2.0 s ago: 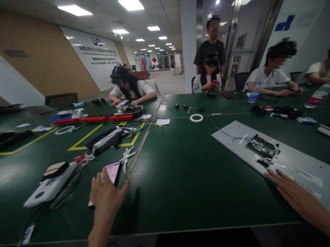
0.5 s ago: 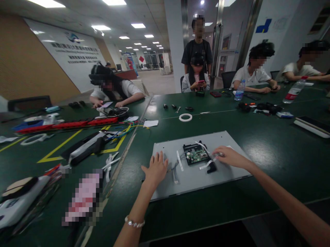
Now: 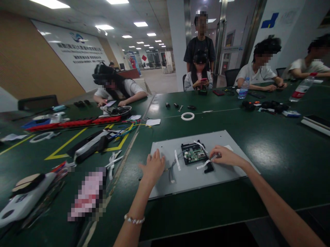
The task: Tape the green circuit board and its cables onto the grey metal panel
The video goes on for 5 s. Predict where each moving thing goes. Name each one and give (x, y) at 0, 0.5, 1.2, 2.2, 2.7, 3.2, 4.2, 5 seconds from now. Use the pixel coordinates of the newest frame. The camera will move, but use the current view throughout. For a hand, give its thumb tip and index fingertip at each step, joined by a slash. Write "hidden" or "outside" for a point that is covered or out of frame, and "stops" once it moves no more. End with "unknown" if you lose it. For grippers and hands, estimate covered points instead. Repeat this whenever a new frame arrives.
long white tape strip: (205, 164) (206, 162) (207, 162) (206, 164) (208, 162) (208, 161) (237, 147) (233, 149)
left hand: (163, 157)/(159, 150) (194, 150)/(197, 147) (195, 156)/(198, 153) (194, 156)/(197, 152) (196, 157)/(200, 151) stops
right hand: (215, 161)/(212, 159) (216, 158)/(216, 157) (216, 158)/(215, 156) (216, 157)/(216, 157) (217, 152)/(218, 154) (218, 150)/(219, 139) (236, 145)/(240, 142) (240, 145)/(237, 141)

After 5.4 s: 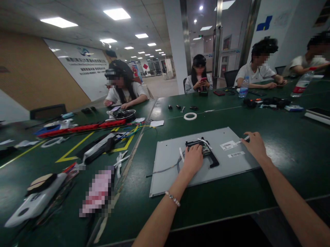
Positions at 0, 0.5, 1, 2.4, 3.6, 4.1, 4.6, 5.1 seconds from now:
white tape strip: (206, 143) (206, 143) (204, 141) (230, 133) (219, 127) (180, 154) (166, 152) (169, 154)
left hand: (200, 153)/(203, 148) (200, 152)/(203, 147) (201, 152)/(203, 147) (200, 152)/(202, 146) (194, 148)/(196, 143) (189, 147)/(192, 139) (180, 150)/(179, 145) (180, 151)/(182, 149)
right hand: (242, 139)/(244, 134) (232, 132)/(231, 127) (205, 142)/(207, 142) (235, 133)/(233, 136) (225, 126)/(224, 125) (186, 154)/(187, 149) (199, 142)/(198, 137) (197, 149)/(194, 142)

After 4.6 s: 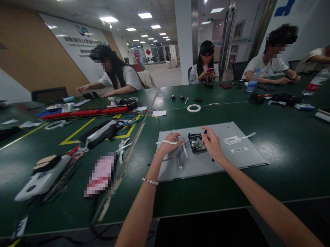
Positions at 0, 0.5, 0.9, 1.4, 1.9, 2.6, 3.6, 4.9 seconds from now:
grey metal panel: (205, 152) (205, 152) (205, 152) (205, 152) (205, 152) (205, 152) (207, 147) (229, 147)
white tape strip: (167, 142) (171, 144) (166, 142) (167, 143) (169, 144) (170, 145) (175, 147) (155, 146)
left hand: (182, 141)/(181, 136) (181, 142)/(183, 140) (183, 137)/(184, 135) (183, 136)/(184, 136) (179, 138)/(181, 136) (180, 140)/(182, 138) (187, 143)/(188, 137) (168, 135)/(169, 132)
right hand: (203, 135)/(201, 129) (199, 141)/(196, 134) (198, 140)/(196, 133) (191, 149)/(188, 141) (187, 164)/(181, 153) (186, 163)/(182, 152) unknown

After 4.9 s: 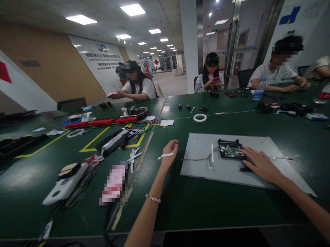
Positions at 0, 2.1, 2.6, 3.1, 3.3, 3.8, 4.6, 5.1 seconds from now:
grey metal panel: (238, 161) (285, 146) stops
green circuit board with black bracket and cables: (231, 150) (231, 150) (250, 142) (282, 128) (303, 119) (203, 156) (200, 162) (201, 163)
white tape strip: (166, 156) (171, 161) (171, 161) (172, 161) (173, 161) (168, 162) (179, 165) (179, 166)
left hand: (177, 145)/(178, 142) (180, 153)/(181, 147) (180, 153)/(181, 147) (181, 153)/(182, 147) (183, 153)/(185, 147) (181, 147)/(182, 143) (199, 173)/(197, 149) (199, 172)/(197, 151)
right hand: (245, 162)/(240, 150) (284, 153)/(289, 144) unknown

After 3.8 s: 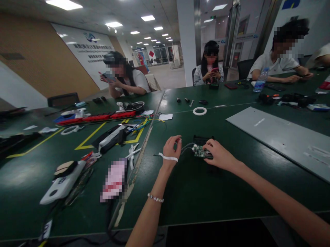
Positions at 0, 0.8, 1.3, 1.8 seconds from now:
green circuit board with black bracket and cables: (204, 150) (201, 157) stops
white tape strip: (168, 157) (180, 160) stops
left hand: (181, 142)/(182, 138) (200, 167)/(197, 143) stops
right hand: (206, 160)/(202, 151) (292, 146)/(292, 142) unknown

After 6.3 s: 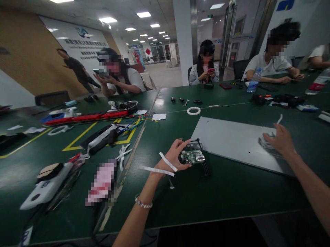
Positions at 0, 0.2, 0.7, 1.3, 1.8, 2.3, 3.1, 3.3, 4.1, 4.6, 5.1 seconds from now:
grey metal panel: (237, 146) (233, 147) (219, 153) (214, 156) (204, 159) (208, 160) stops
green circuit board with black bracket and cables: (192, 156) (195, 152) (203, 156) (206, 151) (200, 153) (202, 152) stops
long white tape strip: (157, 171) (161, 167) (168, 164) (174, 161) (167, 162) (171, 165) (174, 168) (180, 173) (191, 181) stops
white tape strip: (168, 162) (171, 159) (179, 158) (184, 156) (178, 157) (181, 159) (181, 158) (188, 162) (199, 170) stops
white tape strip: hidden (262, 119) (244, 120) (240, 121) (230, 121) (233, 122) (209, 146) (210, 153) (215, 159) stops
left hand: (190, 166)/(191, 140) (192, 164)/(193, 138) (200, 167)/(201, 143) (202, 161)/(200, 139) (197, 165)/(194, 140) (199, 164)/(194, 140) (200, 149)/(198, 138) (205, 151)/(206, 148) (209, 161)/(211, 157) (211, 162)/(210, 160) (211, 163)/(211, 160)

